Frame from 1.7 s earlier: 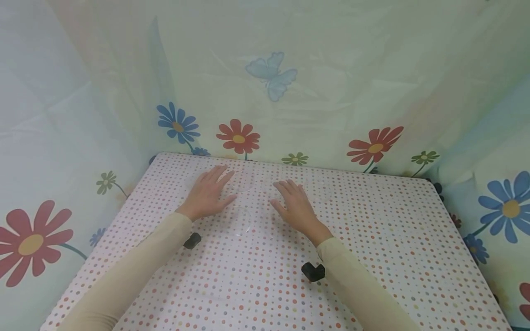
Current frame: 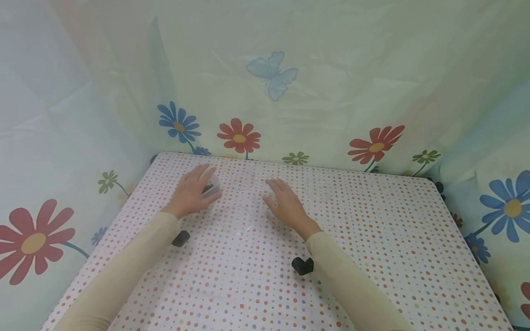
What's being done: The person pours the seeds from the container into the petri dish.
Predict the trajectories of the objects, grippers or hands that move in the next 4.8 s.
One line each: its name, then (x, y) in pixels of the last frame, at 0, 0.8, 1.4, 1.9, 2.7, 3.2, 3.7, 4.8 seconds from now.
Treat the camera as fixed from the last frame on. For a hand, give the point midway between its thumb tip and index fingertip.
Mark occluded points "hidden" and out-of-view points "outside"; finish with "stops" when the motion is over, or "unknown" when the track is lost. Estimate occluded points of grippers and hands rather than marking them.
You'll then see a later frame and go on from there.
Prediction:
right hand: (277, 189) (275, 186) (274, 185) (271, 184) (269, 182) stops

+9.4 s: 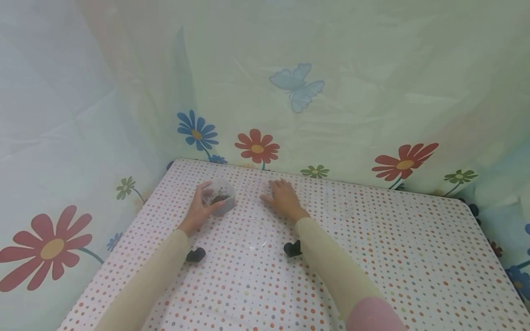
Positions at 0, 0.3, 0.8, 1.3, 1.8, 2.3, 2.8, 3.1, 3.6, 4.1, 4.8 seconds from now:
small clear plastic seed container: (220, 197) (220, 196) (220, 196) (222, 190) (223, 186) (224, 185) (228, 183) (230, 181) (234, 180) (235, 179) (238, 178)

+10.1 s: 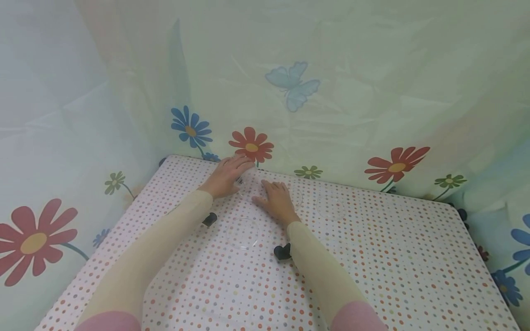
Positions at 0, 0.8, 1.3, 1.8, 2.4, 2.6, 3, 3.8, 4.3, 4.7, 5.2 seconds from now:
small clear plastic seed container: (244, 178) (247, 179) (248, 180) (248, 179) (249, 178) (249, 178) (250, 177) (256, 176) (262, 176) (266, 177) (269, 177)
left hand: (258, 177) (259, 176) (259, 177) (259, 174) (261, 174) (262, 174) (266, 175) (275, 175) (280, 175) (283, 176) (286, 176)
right hand: (269, 190) (269, 189) (269, 189) (269, 189) (274, 188) (277, 188) (285, 190) (295, 192) (300, 194) (301, 195) (304, 197)

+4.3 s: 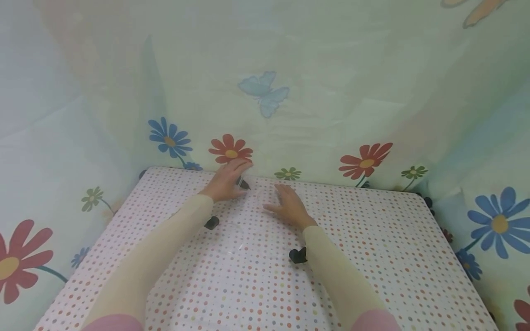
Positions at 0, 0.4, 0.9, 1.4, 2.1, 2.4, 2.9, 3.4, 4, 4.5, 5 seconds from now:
small clear plastic seed container: (243, 180) (247, 180) (250, 180) (253, 180) (254, 181) (255, 181) (257, 182) (259, 183) (262, 185) (264, 186) (266, 187)
left hand: (260, 178) (264, 178) (266, 179) (269, 179) (271, 181) (272, 181) (273, 182) (275, 183) (277, 185) stops

